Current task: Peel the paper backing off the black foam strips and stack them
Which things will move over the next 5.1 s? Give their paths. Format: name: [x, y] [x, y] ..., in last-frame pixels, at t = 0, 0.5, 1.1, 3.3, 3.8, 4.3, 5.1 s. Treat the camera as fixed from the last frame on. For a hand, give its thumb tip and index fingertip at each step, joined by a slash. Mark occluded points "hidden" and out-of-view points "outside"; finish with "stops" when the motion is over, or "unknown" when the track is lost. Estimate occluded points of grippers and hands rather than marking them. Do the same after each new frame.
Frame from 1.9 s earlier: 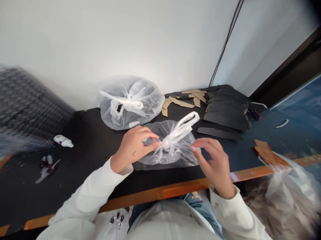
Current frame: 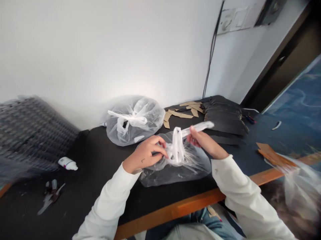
translucent plastic bag: [176, 163] [175, 160] [176, 161] [185, 163] [182, 159] [174, 159] [172, 155]
stack of black foam strips: [176, 169] [176, 169] [176, 169] [176, 169] [178, 151] [167, 151] [200, 160]
left hand: [162, 151]/[167, 157] [145, 138]/[145, 141] [158, 144]/[163, 143] [160, 181]/[149, 175] [176, 180]/[182, 183] [190, 195]/[188, 191] [170, 161]/[172, 161]
right hand: [190, 129]/[189, 142] [205, 146]/[204, 149] [197, 144]/[197, 145] [216, 164]/[210, 166] [175, 143]/[181, 138] [176, 155]/[172, 137] [198, 160]/[184, 151]

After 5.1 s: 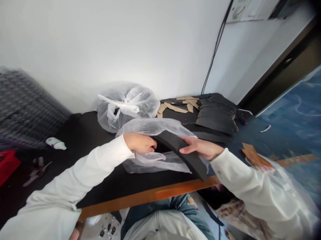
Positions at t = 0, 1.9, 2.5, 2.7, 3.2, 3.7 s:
translucent plastic bag: [158, 145] [154, 146] [93, 176] [87, 173] [103, 175] [116, 178]
stack of black foam strips: [180, 151] [177, 142] [126, 168] [113, 171] [168, 153] [214, 138]
left hand: [155, 150]/[157, 150] [168, 166]/[168, 152] [109, 183]/[115, 153] [86, 134]/[91, 117] unknown
right hand: [180, 151]/[169, 142] [170, 135]/[173, 131] [130, 157]/[128, 150] [121, 178]/[114, 156] unknown

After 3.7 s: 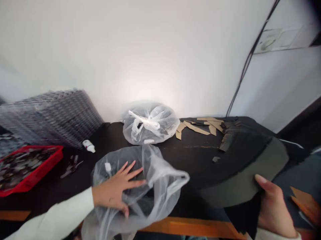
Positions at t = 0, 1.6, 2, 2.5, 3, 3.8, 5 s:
translucent plastic bag: [135, 190] [185, 136] [183, 133] stops
stack of black foam strips: [246, 172] [186, 166] [179, 161] [201, 141] [187, 149] [195, 163] [186, 155]
left hand: [129, 209]/[145, 178] [170, 125]/[173, 125] [165, 149]/[167, 148] [167, 151]/[170, 149] [178, 158]/[175, 142] [188, 181]/[195, 172] unknown
right hand: [251, 168]/[243, 162] [177, 170]/[177, 155] [184, 170]/[178, 153] [200, 137]/[199, 139] [194, 145]/[184, 145] [182, 156]/[180, 148] [193, 164]/[187, 146]

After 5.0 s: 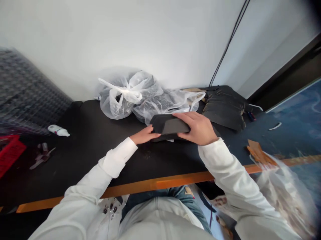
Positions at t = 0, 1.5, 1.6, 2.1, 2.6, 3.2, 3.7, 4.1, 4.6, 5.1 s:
stack of black foam strips: [170, 126] [169, 136] [169, 140] [170, 144] [169, 142] [169, 144] [173, 143] [174, 146] stops
black foam strip: [212, 131] [212, 131] [212, 131] [212, 131] [212, 131] [212, 131] [212, 131] [211, 128] [209, 135] [184, 166]
right hand: [176, 133]/[170, 117] [171, 122]/[170, 114] [171, 126]/[169, 117] [168, 131]/[168, 121] [171, 125]/[168, 118] [169, 129]/[168, 120] [192, 118]/[187, 113] [212, 137]/[213, 130] [223, 148]/[220, 144] [213, 183]/[210, 183]

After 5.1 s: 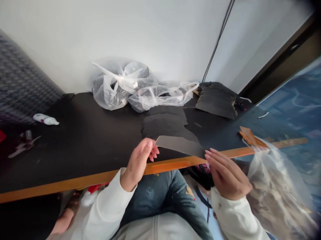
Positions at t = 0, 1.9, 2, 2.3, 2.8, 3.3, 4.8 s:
black foam strip: [180, 145] [197, 204] [196, 210] [178, 195] hidden hidden [200, 175]
brown paper backing: [156, 141] [193, 176] [195, 178] [204, 198] [178, 192] [229, 176] hidden
left hand: [151, 142]/[158, 152] [186, 212]/[180, 186] [199, 223]/[192, 192] [171, 186]/[167, 183] unknown
right hand: [209, 162]/[206, 157] [216, 238]/[208, 229] outside/[200, 229] [202, 189]/[191, 171] [172, 187]/[170, 186] [244, 176]/[239, 171] [196, 170]/[199, 172]

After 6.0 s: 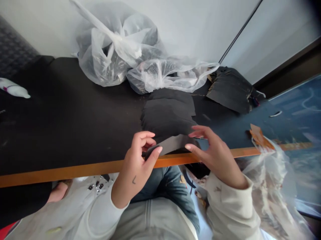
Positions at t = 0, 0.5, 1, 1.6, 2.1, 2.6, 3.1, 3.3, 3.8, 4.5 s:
black foam strip: [172, 143] [174, 140] [173, 142] [172, 142] [170, 148] [165, 150] [165, 150] [165, 150] [177, 147] [187, 151]
black foam strip: [173, 151] [173, 151] [172, 136] [171, 136] [170, 149] [165, 151] [165, 152] [165, 151] [174, 152] [186, 152]
left hand: [157, 147]/[153, 136] [161, 137]/[156, 127] [161, 139]/[157, 128] [161, 139]/[157, 128] [156, 142]/[151, 132] [149, 145]/[143, 157] [147, 148]/[142, 158] [148, 148]/[143, 158] [174, 172]/[178, 158] [178, 192]/[185, 155]
right hand: [184, 143]/[193, 128] [186, 136]/[192, 134] [181, 138]/[189, 140] [180, 137]/[188, 140] [180, 142]/[189, 147] [179, 145]/[189, 147] [178, 143]/[190, 148] [178, 143]/[190, 148] [179, 146]/[186, 148] [195, 147]/[200, 156]

